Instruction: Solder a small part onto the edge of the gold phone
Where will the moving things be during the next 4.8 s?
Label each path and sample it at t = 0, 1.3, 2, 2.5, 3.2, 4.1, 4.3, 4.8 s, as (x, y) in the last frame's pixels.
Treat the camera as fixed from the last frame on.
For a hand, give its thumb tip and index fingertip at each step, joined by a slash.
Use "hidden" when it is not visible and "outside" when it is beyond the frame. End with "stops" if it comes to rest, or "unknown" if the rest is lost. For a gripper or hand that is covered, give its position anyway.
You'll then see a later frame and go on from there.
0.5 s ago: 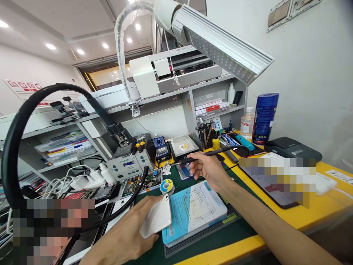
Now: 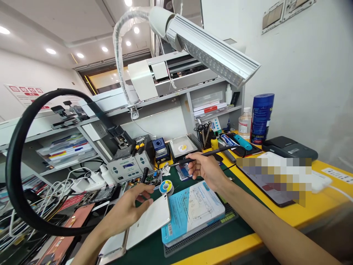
black soldering iron: (204, 155) (203, 154) (200, 174) (201, 174) (202, 177) (201, 170) stops
solder wire spool with blue and yellow label: (166, 188) (159, 178) (161, 177) (166, 179) (161, 178) (157, 177) (158, 178) (154, 177)
left hand: (151, 197)/(155, 190) (155, 170)/(155, 177) (159, 176)/(160, 178) (163, 182)/(163, 183) (164, 178)/(163, 175) (164, 184)/(165, 181) (167, 182)/(166, 180) (162, 182)/(162, 176)
right hand: (188, 155)/(187, 158) (190, 146)/(184, 151) (170, 169)/(174, 163) (174, 166)/(177, 162) stops

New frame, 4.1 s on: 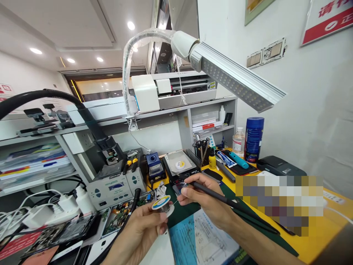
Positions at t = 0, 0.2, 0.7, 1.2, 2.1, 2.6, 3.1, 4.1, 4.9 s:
black soldering iron: (214, 194) (214, 194) (213, 195) (211, 197) (212, 201) (210, 179) (201, 176) stops
solder wire spool with blue and yellow label: (162, 205) (162, 206) (158, 205) (161, 205) (157, 200) (139, 193) (142, 199) (151, 205) (151, 205)
left hand: (170, 215)/(169, 209) (172, 211)/(170, 208) (169, 212)/(166, 203) (168, 215)/(168, 205) (164, 203)/(160, 194) (140, 199)/(141, 187) (140, 207)/(143, 193) (147, 211)/(152, 196) (146, 210)/(152, 196)
right hand: (181, 188)/(185, 182) (180, 189)/(184, 183) (180, 190)/(182, 184) (180, 191)/(179, 183) (181, 191)/(177, 182) (194, 175)/(189, 175) (191, 174)/(188, 177) (190, 176)/(190, 181) (189, 176)/(189, 182)

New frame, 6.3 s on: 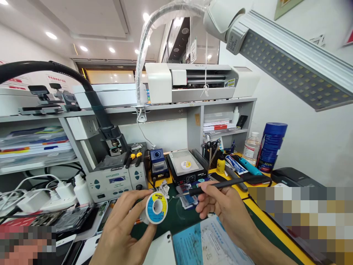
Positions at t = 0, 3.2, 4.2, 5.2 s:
left hand: (149, 213)/(158, 199) (150, 212)/(154, 198) (156, 217)/(159, 203) (154, 211)/(155, 198)
right hand: (201, 182)/(198, 189) (198, 180)/(196, 196) (201, 175)/(203, 198) (200, 183)/(200, 196)

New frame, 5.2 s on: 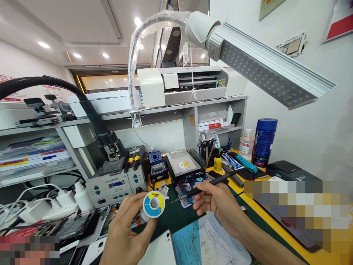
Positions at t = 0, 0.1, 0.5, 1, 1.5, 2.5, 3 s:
gold smartphone: (159, 251) (159, 251) (159, 251) (159, 251) (159, 251) outside outside
black soldering iron: (208, 184) (209, 184) (214, 179) (219, 175) (222, 176) (210, 182) (211, 182)
solder wire spool with blue and yellow label: (153, 205) (153, 204) (155, 205) (174, 205) (171, 210) stops
left hand: (153, 211)/(153, 200) (153, 210)/(153, 199) (157, 207)/(156, 205) (175, 203)/(172, 200) (169, 211)/(165, 206) outside/(157, 232) (147, 263)/(168, 237)
right hand: (195, 182)/(195, 194) (196, 182)/(196, 192) (204, 177)/(202, 181) (209, 174)/(208, 179) (211, 173)/(210, 178) (200, 184)/(201, 193) (201, 179)/(208, 190)

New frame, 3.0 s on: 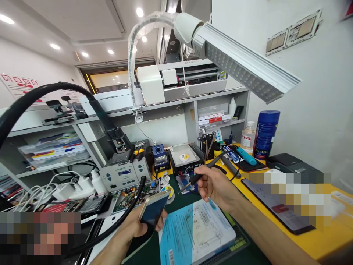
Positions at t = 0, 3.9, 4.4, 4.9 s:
black soldering iron: (203, 171) (189, 186) (189, 185) (192, 184)
right hand: (194, 169)/(199, 178) (180, 186)/(189, 203) (180, 186)/(188, 196) (180, 179)/(189, 197)

